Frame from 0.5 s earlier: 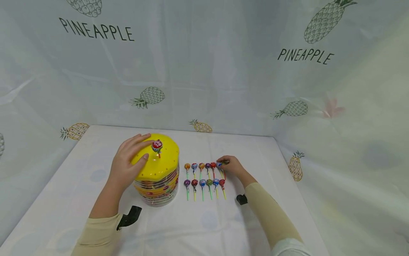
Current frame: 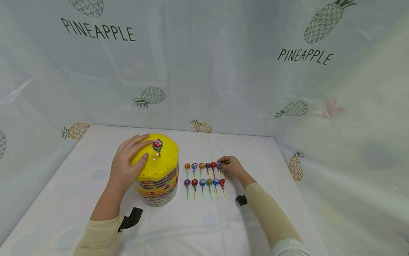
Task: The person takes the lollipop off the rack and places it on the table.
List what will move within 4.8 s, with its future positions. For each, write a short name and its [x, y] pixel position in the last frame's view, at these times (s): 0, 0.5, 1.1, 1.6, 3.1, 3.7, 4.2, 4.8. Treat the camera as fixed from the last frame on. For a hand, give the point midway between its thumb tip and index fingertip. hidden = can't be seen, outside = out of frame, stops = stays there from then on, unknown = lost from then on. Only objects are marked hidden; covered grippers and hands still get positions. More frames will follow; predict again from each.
lollipop with red-green wrapper and orange stick: [158, 146] [158, 146] [158, 146] [157, 146] [195, 151] [220, 167] [228, 175] [229, 181]
left hand: [148, 149] [147, 150] [144, 151] [141, 156] [139, 158] [139, 159] unknown
right hand: [219, 166] [216, 155] [186, 149] [164, 155] [196, 155] [222, 170] [229, 173] [229, 180]

